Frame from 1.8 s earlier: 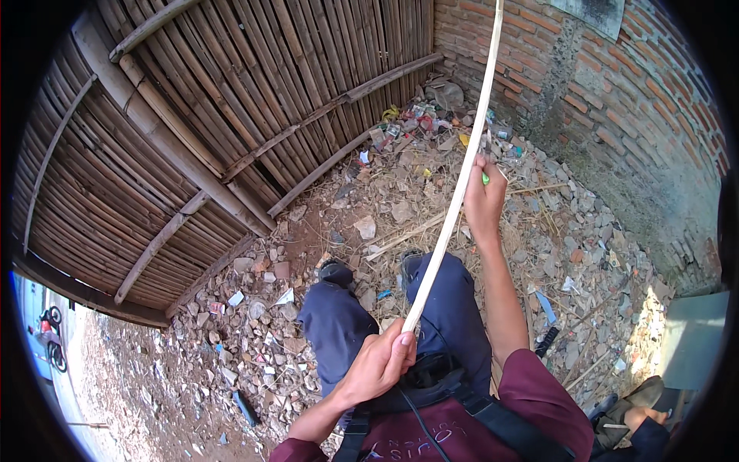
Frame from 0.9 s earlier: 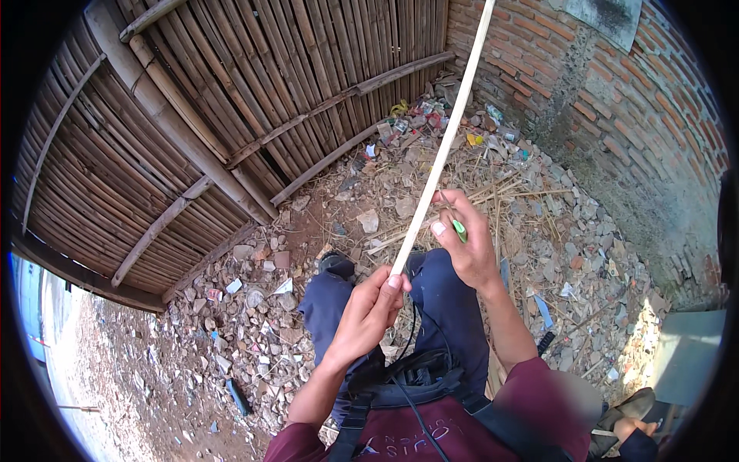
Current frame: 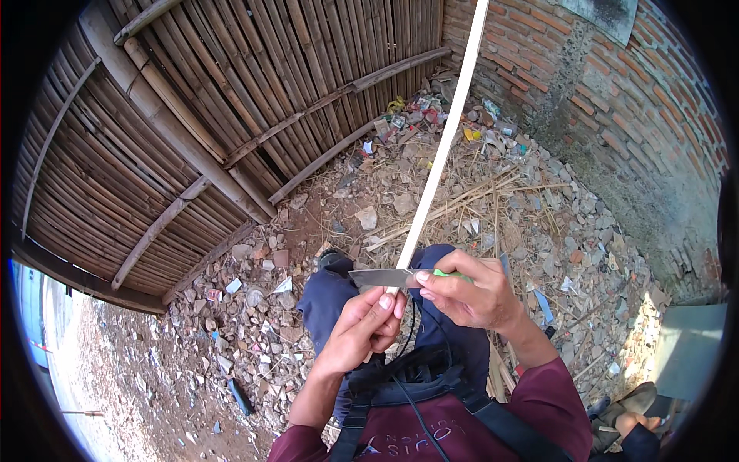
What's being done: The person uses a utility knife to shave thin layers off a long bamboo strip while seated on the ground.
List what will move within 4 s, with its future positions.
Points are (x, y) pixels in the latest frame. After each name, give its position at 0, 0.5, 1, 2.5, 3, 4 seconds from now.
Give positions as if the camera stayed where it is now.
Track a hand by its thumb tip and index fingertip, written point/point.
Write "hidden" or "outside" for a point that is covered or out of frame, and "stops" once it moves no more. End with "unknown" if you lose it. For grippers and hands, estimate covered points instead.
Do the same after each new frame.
long pale bamboo strip: (446, 144) (449, 145) (453, 145) (428, 154) (445, 144) (438, 145)
green-handled knife: (418, 277) (426, 268) (428, 273) (455, 219) (439, 243) (425, 274)
right hand: (425, 293)/(420, 278) (429, 286)/(423, 272) (437, 287)/(427, 275) (459, 228)/(464, 193) (434, 249)/(419, 225) (420, 262)/(426, 258)

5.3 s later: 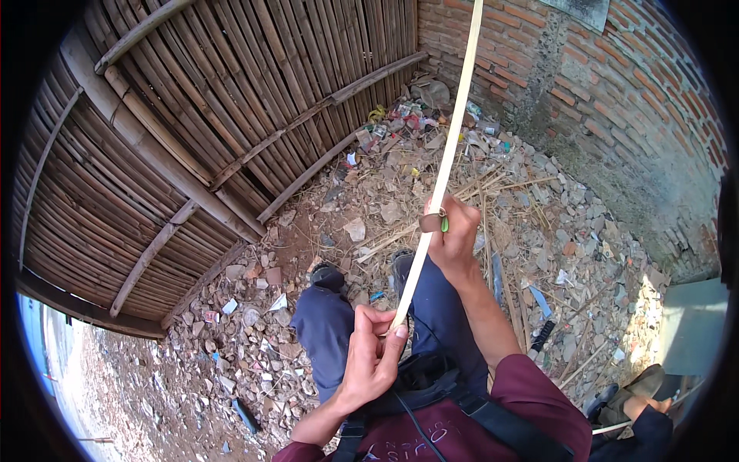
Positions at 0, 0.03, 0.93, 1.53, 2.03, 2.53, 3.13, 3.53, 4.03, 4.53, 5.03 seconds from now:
long pale bamboo strip: (447, 164) (448, 164) (463, 158) (453, 212) (437, 166) (445, 161) (414, 155) (426, 157) (426, 156) (427, 154) (399, 160)
green-handled knife: (440, 223) (441, 217) (460, 180) (529, 131) (452, 195) (445, 201) (403, 282) (402, 289) (404, 290) (412, 272) (411, 268)
left hand: (399, 324)/(385, 316) (399, 327)/(385, 319) (373, 331)/(376, 315) (347, 370)/(356, 361) (360, 330)/(379, 334) (371, 319)/(381, 313) (372, 306)/(386, 294) (376, 311)/(385, 302) (374, 314)/(380, 305) (371, 312)/(382, 300) (364, 307)/(373, 290)
right hand: (423, 218)/(423, 206) (428, 208)/(427, 199) (450, 169)/(448, 160) (518, 128)/(510, 136) (437, 188)/(413, 186) (419, 206)/(409, 190) (405, 298)/(409, 280) (405, 305)/(407, 297) (405, 306)/(411, 299) (417, 279)/(421, 274) (414, 279)/(422, 270)

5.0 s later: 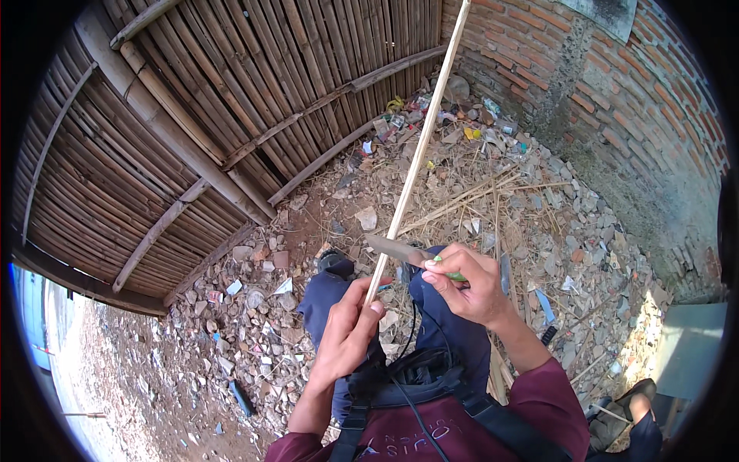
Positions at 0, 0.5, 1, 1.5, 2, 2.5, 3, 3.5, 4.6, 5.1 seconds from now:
long pale bamboo strip: (421, 150) (434, 155) (446, 153) (457, 163) (458, 166) (459, 167) (468, 167) (459, 166) (456, 173) (473, 161)
green-handled knife: (427, 261) (407, 279) (410, 280) (454, 227) (424, 274) (438, 242) (443, 242) (439, 237) (478, 198) (469, 211)
left hand: (376, 298)/(386, 281) (383, 296)/(382, 282) (387, 297)/(387, 291) (386, 311)/(385, 309) (386, 313)/(384, 310) (382, 322)/(377, 321) (379, 327)/(375, 324) (368, 330)/(363, 326) (365, 340)/(364, 338) (373, 327)/(356, 307)
right hand: (429, 272)/(438, 264) (414, 296)/(418, 287) (418, 294)/(422, 287) (445, 249)/(453, 245) (424, 287)/(428, 282) (444, 250)/(452, 248) (445, 258)/(454, 254) (441, 253)/(446, 249) (443, 210)/(435, 204) (432, 218)/(422, 214)

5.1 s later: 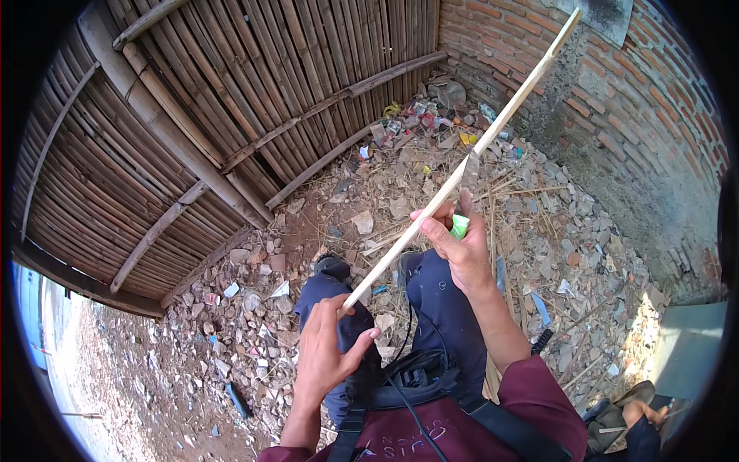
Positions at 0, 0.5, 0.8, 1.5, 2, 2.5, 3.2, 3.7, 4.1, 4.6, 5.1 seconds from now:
long pale bamboo strip: (466, 164) (416, 154) (433, 157) (429, 147) (427, 148) (423, 160) (421, 157) (437, 159) (414, 160) (428, 157) (415, 153)
green-handled knife: (462, 213) (427, 245) (419, 259) (413, 257) (415, 250) (484, 170) (397, 262) (438, 209) (427, 233) (406, 258) (401, 232)
left hand: (369, 326)/(351, 306) (374, 298)/(382, 306) (384, 296)/(387, 299) (388, 289)/(390, 287) (389, 290)/(389, 291) (379, 314)/(380, 315) (382, 295)/(378, 294) (386, 308)/(383, 305) (376, 305)/(379, 308) (385, 304)/(383, 303) (376, 303)/(371, 302)
right hand: (426, 219)/(417, 215) (437, 253)/(436, 215) (419, 273)/(424, 226) (410, 245)/(414, 242) (411, 232)/(418, 233) (478, 171)/(472, 169) (392, 256)/(397, 246) (439, 197)/(439, 194) (426, 223)/(424, 221) (404, 250)/(406, 242) (403, 218)/(405, 215)

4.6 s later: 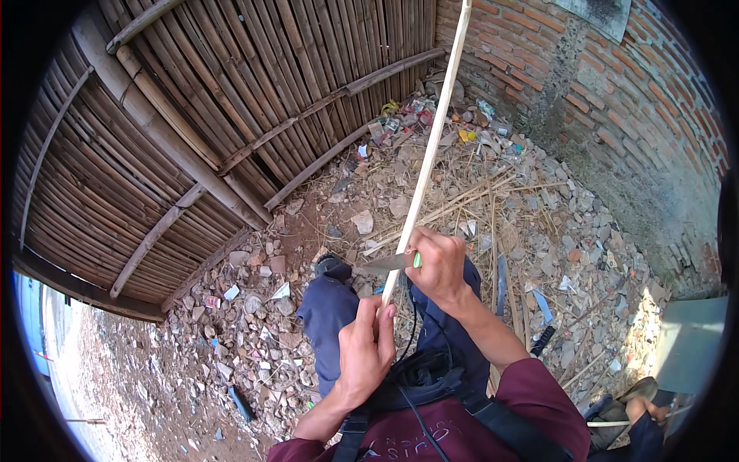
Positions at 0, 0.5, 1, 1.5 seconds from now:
long pale bamboo strip: (430, 157) (417, 153) (396, 162) (413, 158)
green-handled knife: (409, 260) (403, 233) (450, 199) (395, 282)
left hand: (388, 308)/(386, 306) (379, 307)/(374, 306) (364, 319)/(366, 317) (383, 301)/(369, 294)
right hand: (406, 252)/(408, 244) (404, 220)/(407, 216) (439, 199)/(434, 208) (389, 274)/(395, 268)

